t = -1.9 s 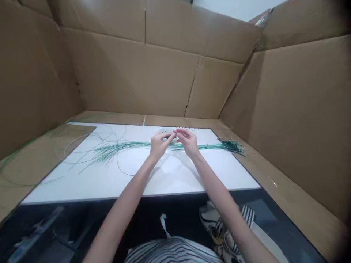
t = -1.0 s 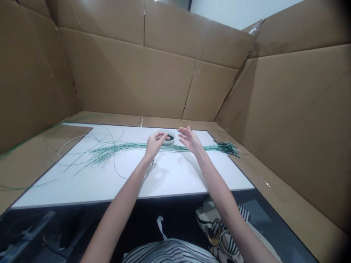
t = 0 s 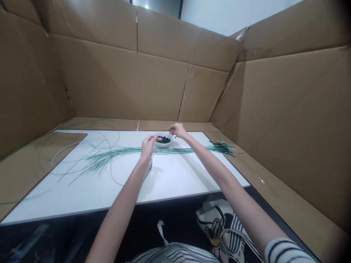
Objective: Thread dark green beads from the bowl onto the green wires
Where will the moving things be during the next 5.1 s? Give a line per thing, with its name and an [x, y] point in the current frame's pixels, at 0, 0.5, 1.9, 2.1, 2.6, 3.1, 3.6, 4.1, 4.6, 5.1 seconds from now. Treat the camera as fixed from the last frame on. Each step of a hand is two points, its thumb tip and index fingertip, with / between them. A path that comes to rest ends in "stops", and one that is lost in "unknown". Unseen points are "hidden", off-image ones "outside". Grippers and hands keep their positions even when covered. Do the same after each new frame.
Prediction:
left hand: [158, 136]/[159, 137] [154, 138]/[156, 136] [166, 143]/[167, 146] [165, 143]/[166, 147] [165, 141]/[165, 139] [162, 141]/[162, 140] [164, 140]/[164, 140] [164, 140]/[165, 141] stops
right hand: [173, 134]/[169, 131] [164, 142]/[162, 141] [165, 140]/[164, 142] [165, 138]/[167, 143] [164, 138]/[164, 140] [166, 140]/[164, 139] stops

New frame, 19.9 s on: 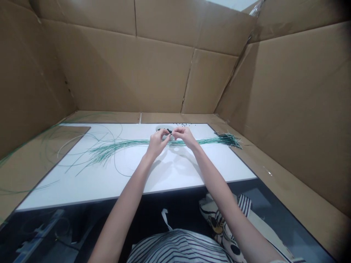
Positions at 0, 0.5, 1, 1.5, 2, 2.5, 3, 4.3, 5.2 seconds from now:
single green wire: [115, 164] [114, 163] [115, 164] [114, 167] [116, 165] [115, 164] [115, 163] [116, 164] [129, 153]
right hand: [172, 134]/[173, 136] [167, 135]/[166, 135] [169, 133]/[167, 132] [173, 132]/[173, 127] [174, 133]/[174, 128] [172, 134]/[172, 130] [173, 134]/[172, 132] [174, 136]/[176, 137] [185, 127]/[187, 129]

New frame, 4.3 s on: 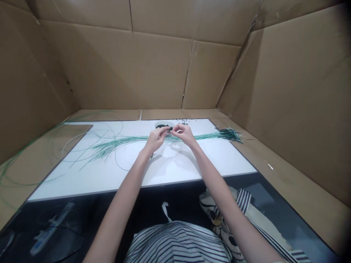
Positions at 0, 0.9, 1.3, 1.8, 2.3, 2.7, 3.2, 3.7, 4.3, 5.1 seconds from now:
single green wire: [116, 159] [128, 149] [128, 146] [120, 143] [115, 144] [110, 142] [110, 143] [122, 145] [115, 150] [114, 153]
left hand: [166, 133]/[170, 128] [161, 131]/[165, 133] [166, 146]/[165, 146] [161, 132]/[162, 134] [162, 135]/[164, 137] [160, 134]/[161, 136] [162, 137]/[161, 138] [175, 145]/[177, 140] [169, 139]/[172, 139] [173, 134]/[175, 136]
right hand: [171, 132]/[173, 133] [182, 122]/[184, 124] [188, 119]/[191, 121] [194, 121]/[196, 121] [167, 137]/[163, 133] [171, 139]/[170, 137] [171, 141]/[169, 134] [182, 147]/[182, 145] [179, 139]/[181, 136] [180, 131]/[178, 131]

